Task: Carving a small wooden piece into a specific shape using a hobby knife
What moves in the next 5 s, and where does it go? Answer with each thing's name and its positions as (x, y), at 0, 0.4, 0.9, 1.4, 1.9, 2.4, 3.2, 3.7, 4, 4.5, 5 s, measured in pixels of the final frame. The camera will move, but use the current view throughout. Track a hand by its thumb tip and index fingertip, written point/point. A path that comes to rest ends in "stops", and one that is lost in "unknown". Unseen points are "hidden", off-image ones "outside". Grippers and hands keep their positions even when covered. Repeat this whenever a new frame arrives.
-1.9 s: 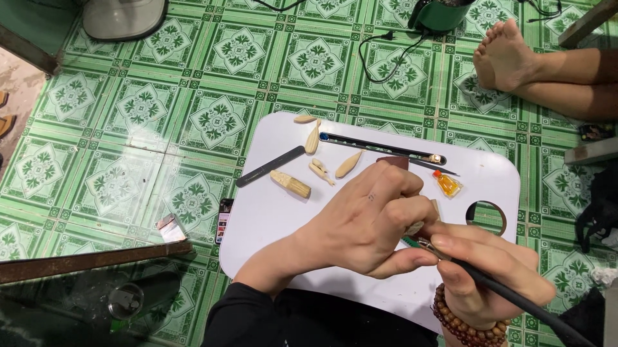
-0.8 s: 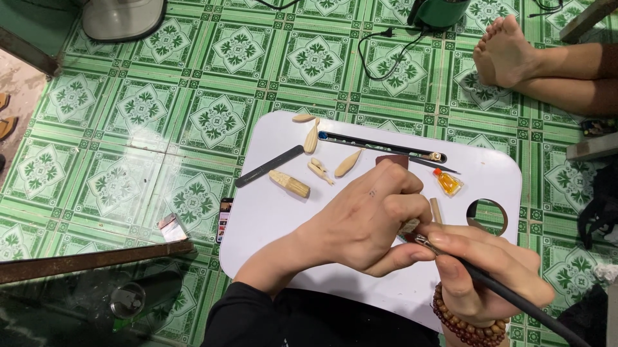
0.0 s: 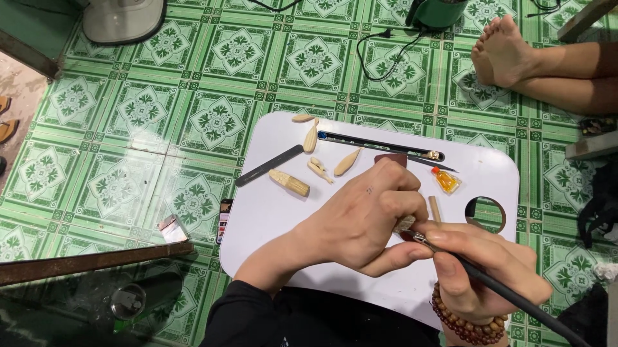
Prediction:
left hand: (423, 249)/(415, 211) (424, 249)/(411, 214) (425, 255)/(423, 207) (422, 256)/(426, 204) (420, 252)/(421, 206) (421, 250)/(412, 208) (427, 244)/(413, 199) (422, 249)/(416, 199) (420, 248)/(419, 198) (417, 250)/(413, 206) (418, 248)/(414, 205)
right hand: (442, 250)/(439, 230) (445, 249)/(440, 231) (452, 253)/(444, 233) (446, 261)/(438, 235) (440, 264)/(434, 231) (439, 254)/(432, 230) (445, 238)/(436, 221) (439, 255)/(432, 233) (435, 257)/(430, 229) (433, 256)/(429, 230) (437, 249)/(428, 228)

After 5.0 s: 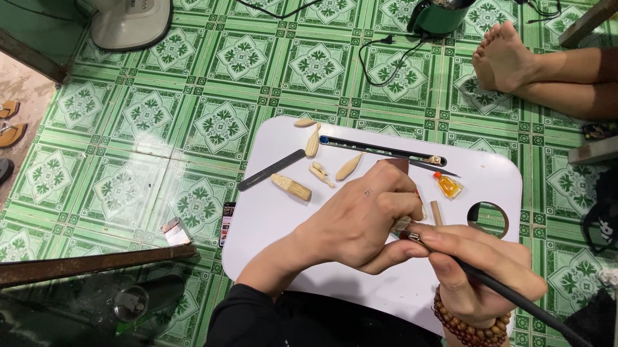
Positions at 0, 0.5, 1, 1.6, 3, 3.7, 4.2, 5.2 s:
slim black carving tool: (494, 284) (496, 285) (498, 282) (496, 289) (483, 290) (484, 291) (494, 297) (495, 292)
left hand: (418, 249)/(414, 207) (425, 248)/(408, 208) (424, 248)/(417, 201) (424, 255)/(424, 206) (420, 255)/(414, 215) (424, 256)/(412, 217) (436, 272)/(414, 217) (428, 258)/(425, 210)
right hand: (437, 251)/(428, 231) (443, 246)/(432, 226) (444, 249)/(437, 229) (436, 260)/(437, 241) (434, 260)/(428, 245) (441, 257)/(434, 244) (456, 270)/(450, 252) (444, 259)/(442, 243)

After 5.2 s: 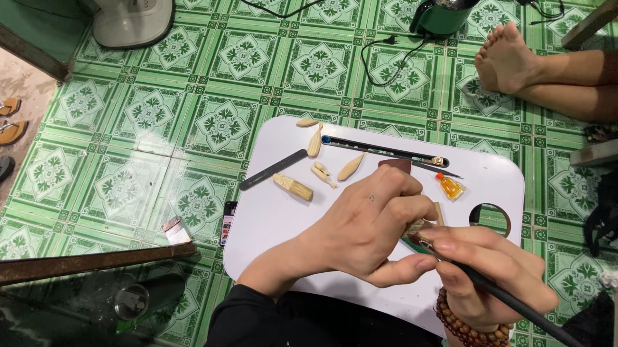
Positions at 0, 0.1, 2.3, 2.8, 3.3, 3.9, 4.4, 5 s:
small carved wooden workpiece: (415, 227) (416, 227) (296, 241) (292, 249) (287, 277) (388, 228) (411, 236) (413, 245)
slim black carving tool: (498, 292) (498, 292) hidden hidden hidden (523, 286) (516, 298) (513, 317)
left hand: (431, 257)/(429, 209) (430, 258)/(428, 208) (330, 242)/(297, 270) (333, 247)/(304, 275) (294, 246)/(315, 263) (419, 231)/(412, 212) (427, 257)/(427, 216) (424, 267)/(438, 235)

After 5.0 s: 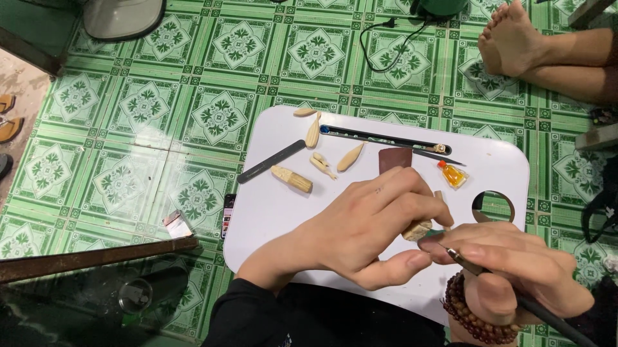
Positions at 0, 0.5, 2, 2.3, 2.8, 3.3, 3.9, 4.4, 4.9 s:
small carved wooden workpiece: (417, 229) (418, 235) (432, 227) (434, 228) (436, 230) (436, 228) (443, 223) (443, 220) (414, 208)
slim black carving tool: (521, 301) (505, 293) (504, 285) (498, 286) (477, 295) (468, 292) (468, 291) (465, 290) (460, 284)
left hand: (429, 252)/(443, 218) (439, 259)/(433, 222) (426, 221)/(445, 204) (420, 228)/(437, 209) (425, 233)/(437, 216) (423, 231)/(436, 213) (423, 228)/(441, 216) (423, 226)/(440, 212) (410, 212)/(412, 192)
right hand: (492, 274)/(472, 243) (456, 259)/(455, 237) (477, 256)/(486, 234) (504, 266)/(470, 237) (466, 282)/(466, 251) (458, 280)/(461, 251) (453, 271)/(462, 249) (450, 273)/(461, 251) (438, 259)/(442, 234)

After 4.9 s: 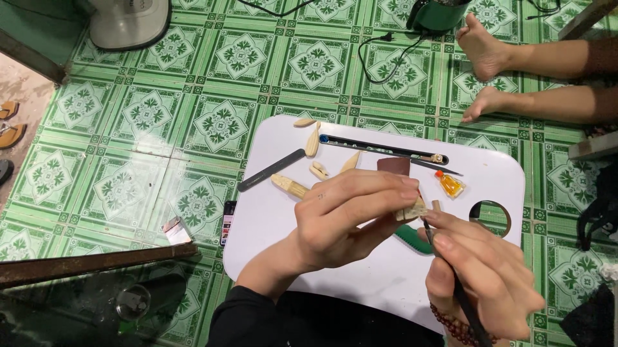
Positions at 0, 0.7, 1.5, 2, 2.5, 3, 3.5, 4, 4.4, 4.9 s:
small carved wooden workpiece: (411, 210) (416, 193) (424, 188) (413, 187) (388, 180) (411, 198) (411, 198) (413, 202) stops
slim black carving tool: (456, 284) (409, 272) (366, 261) stops
green-handled hobby knife: (409, 236) (409, 236) (409, 236) (400, 228) (491, 201) (513, 238) (441, 249) (427, 236) stops
left hand: (407, 214)/(410, 196) (414, 201)/(416, 182) (426, 191)/(432, 174) (417, 198)/(415, 176) (392, 188)/(390, 174) (409, 202)/(416, 182) (406, 199)/(408, 183) (404, 203)/(421, 179) stops
right hand: (435, 261)/(438, 236) (371, 200)/(373, 196) (370, 229)/(364, 223) (405, 238)/(405, 212) (470, 208)/(457, 187) (447, 224)/(445, 194) (421, 238)/(426, 214) (414, 236)/(428, 216) stops

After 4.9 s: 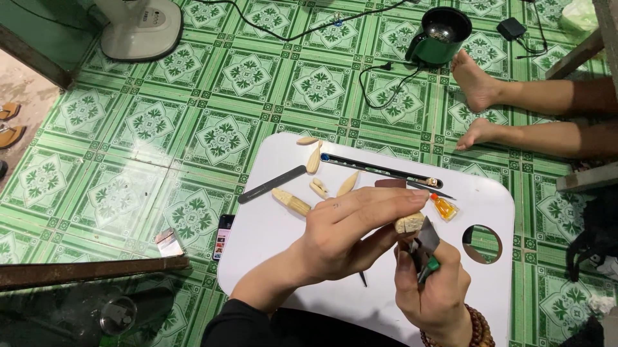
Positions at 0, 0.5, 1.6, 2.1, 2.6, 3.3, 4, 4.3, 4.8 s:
left hand: (397, 223)/(416, 202) (403, 219)/(410, 205) (406, 228)/(405, 210) (407, 226)/(406, 210) (408, 227)/(414, 213) (402, 220)/(404, 205) (403, 224)/(406, 210) (403, 223)/(409, 209) (398, 222)/(414, 211)

